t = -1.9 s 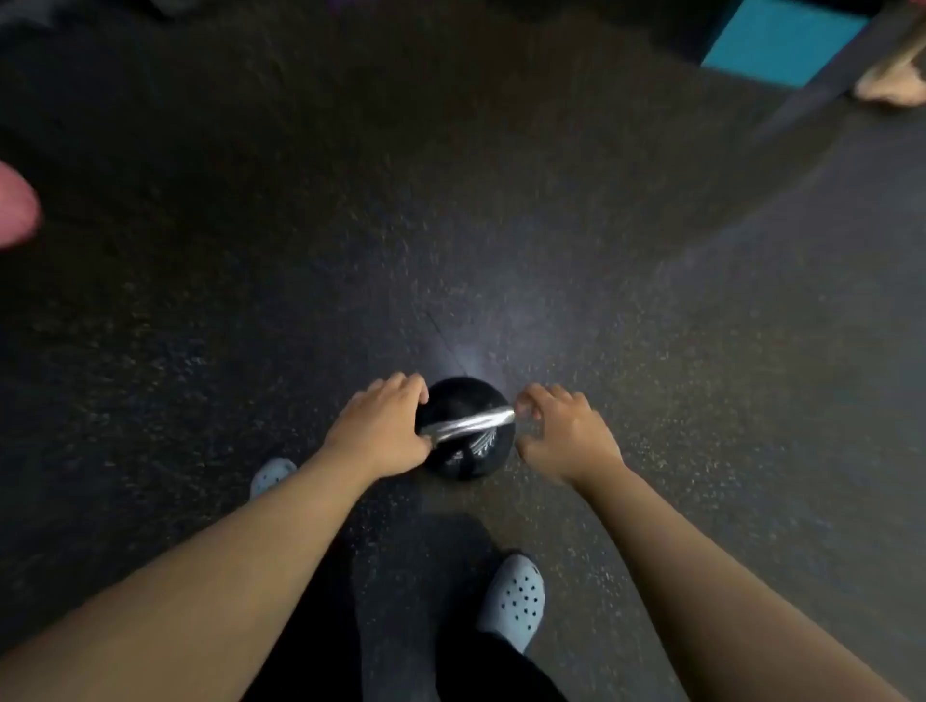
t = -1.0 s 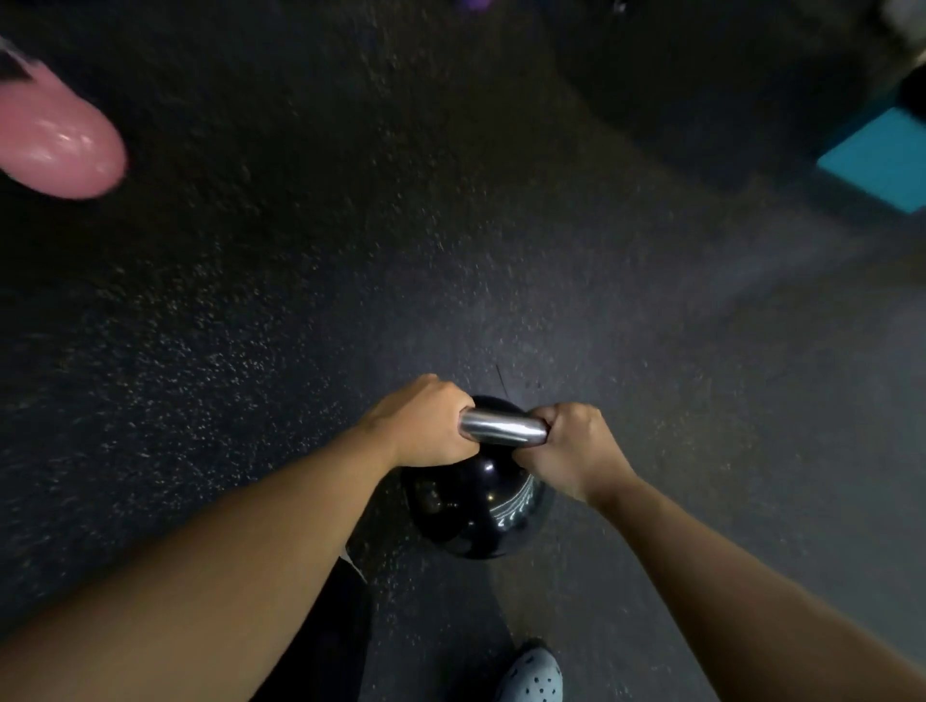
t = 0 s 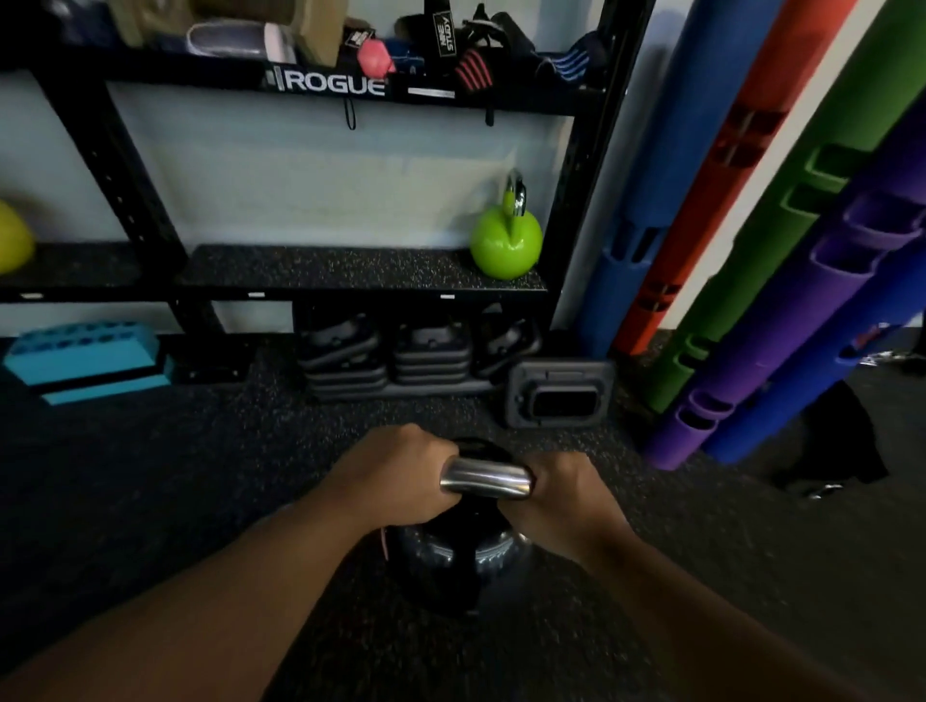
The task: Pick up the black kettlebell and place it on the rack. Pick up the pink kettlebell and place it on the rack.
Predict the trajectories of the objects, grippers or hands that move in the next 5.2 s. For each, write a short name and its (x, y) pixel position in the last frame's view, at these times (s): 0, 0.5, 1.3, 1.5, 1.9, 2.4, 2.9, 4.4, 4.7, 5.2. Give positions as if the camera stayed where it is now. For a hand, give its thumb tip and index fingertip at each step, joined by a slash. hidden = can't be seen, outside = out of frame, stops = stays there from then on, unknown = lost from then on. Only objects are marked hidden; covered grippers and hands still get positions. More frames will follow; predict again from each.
black kettlebell: (460, 536) (406, 323) (430, 234) (432, 236) (429, 234) stops
pink kettlebell: (288, 557) (288, 557) (288, 557) (288, 557) (288, 557) (288, 557) (288, 557) (277, 234) (266, 204) (255, 205)
left hand: (455, 468)/(438, 471) (392, 279)/(385, 281) (416, 197)/(414, 193) (420, 193)/(418, 188) (412, 201)/(410, 180) (279, 307)/(273, 285) (218, 524)/(217, 508) (261, 206)/(257, 207) (255, 183)/(250, 182) (247, 187)/(244, 183)
right hand: (507, 483)/(507, 483) (427, 277)/(426, 280) (446, 199)/(445, 198) (447, 196)/(446, 195) (434, 195)/(437, 177) (307, 270)/(300, 260) (268, 471)/(259, 466) (287, 204)/(283, 204) (280, 184)/(273, 183) (270, 183)/(268, 183)

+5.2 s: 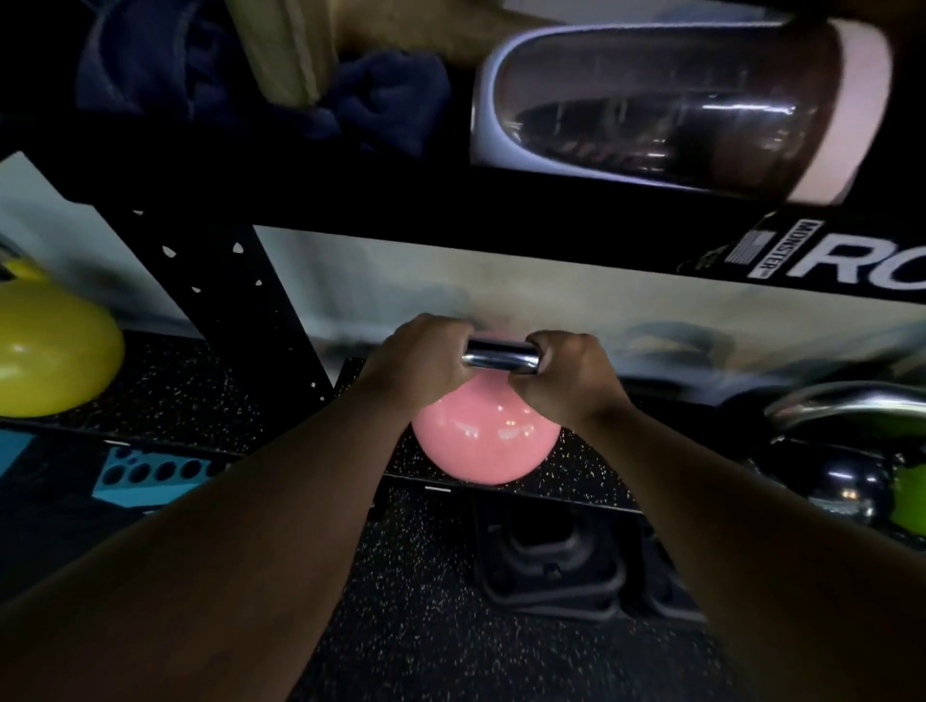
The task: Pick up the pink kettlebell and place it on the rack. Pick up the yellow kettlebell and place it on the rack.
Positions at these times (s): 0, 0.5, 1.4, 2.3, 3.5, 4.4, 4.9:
pink kettlebell: (486, 412) (493, 400) (480, 393) stops
yellow kettlebell: outside outside outside outside outside (42, 603) (171, 394)
left hand: (469, 361)/(465, 354) (478, 328)/(473, 303) outside unknown
right hand: (525, 369)/(516, 361) (531, 337)/(530, 321) outside unknown

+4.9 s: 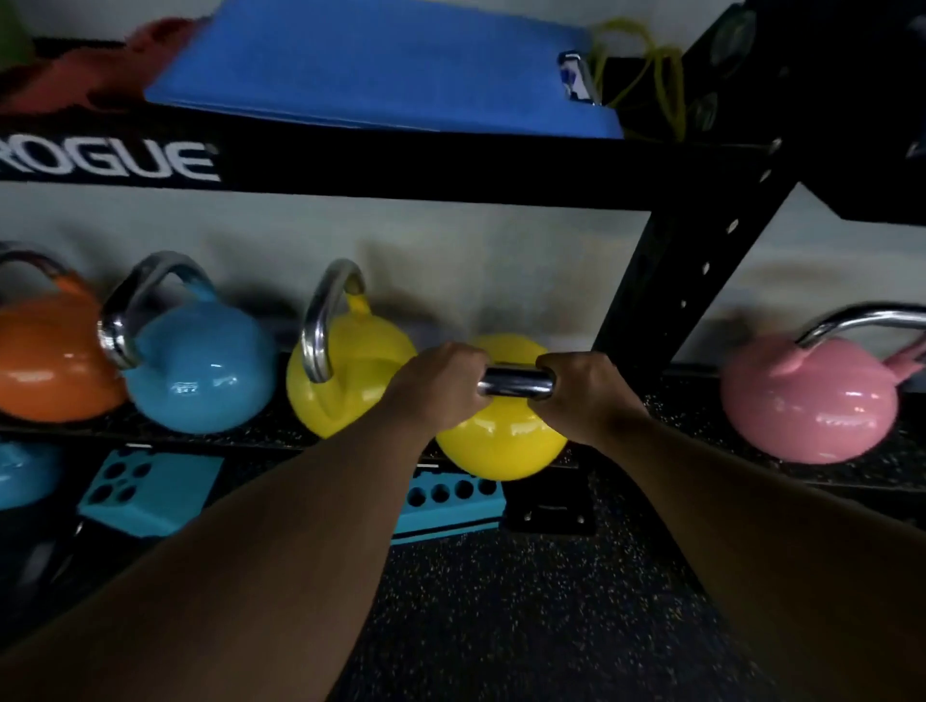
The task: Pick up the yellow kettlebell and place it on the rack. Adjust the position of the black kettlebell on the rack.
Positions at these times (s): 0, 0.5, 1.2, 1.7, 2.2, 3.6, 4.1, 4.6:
yellow kettlebell: (501, 412) (496, 394) stops
left hand: (488, 388)/(482, 376) (484, 327)/(473, 310) (462, 359)/(422, 330) (728, 443)/(714, 427) outside outside outside outside
right hand: (541, 393)/(538, 391) (527, 328)/(524, 320) (548, 365)/(567, 300) (876, 442)/(846, 412) outside outside outside outside

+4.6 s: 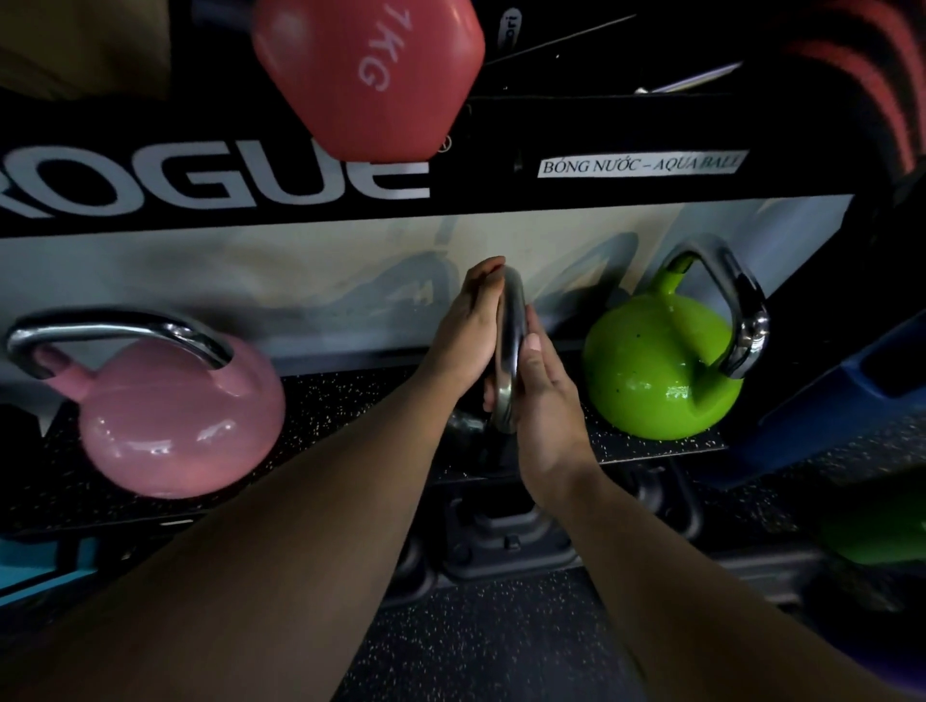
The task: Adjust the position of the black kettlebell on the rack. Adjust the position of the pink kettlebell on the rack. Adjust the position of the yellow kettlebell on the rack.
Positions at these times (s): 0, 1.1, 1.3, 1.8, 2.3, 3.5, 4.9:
black kettlebell: (489, 398) (494, 374) (494, 374) (494, 374) (494, 374) (494, 374) hidden
pink kettlebell: (178, 410) (178, 410) (178, 410) (190, 410) (163, 428) (172, 418) (161, 406)
left hand: (493, 276)/(504, 264) (296, 383)/(302, 391) (114, 374)/(104, 380) (47, 306)/(27, 308) (5, 310)/(25, 300) (55, 275)/(151, 307) outside
right hand: (527, 336)/(519, 305) (476, 338)/(485, 272) (310, 347)/(317, 281) (57, 299)/(125, 318) (63, 344)/(55, 358) (46, 351)/(72, 322) outside

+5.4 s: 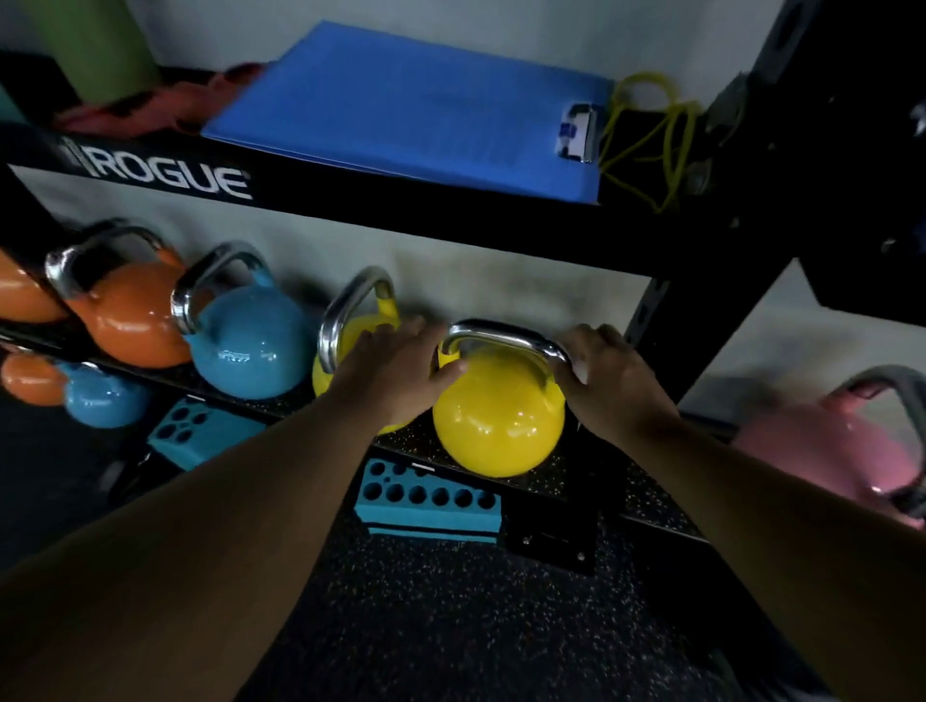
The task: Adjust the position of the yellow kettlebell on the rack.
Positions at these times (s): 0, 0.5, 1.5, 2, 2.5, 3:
left hand: (465, 361)/(442, 328) (504, 326)/(477, 295) (502, 305)/(499, 292) (513, 290)/(523, 298) (508, 296)/(519, 299) (508, 297)/(518, 297)
right hand: (554, 359)/(560, 344) (513, 338)/(528, 339) (529, 357)/(516, 347) (515, 340)/(522, 319) stops

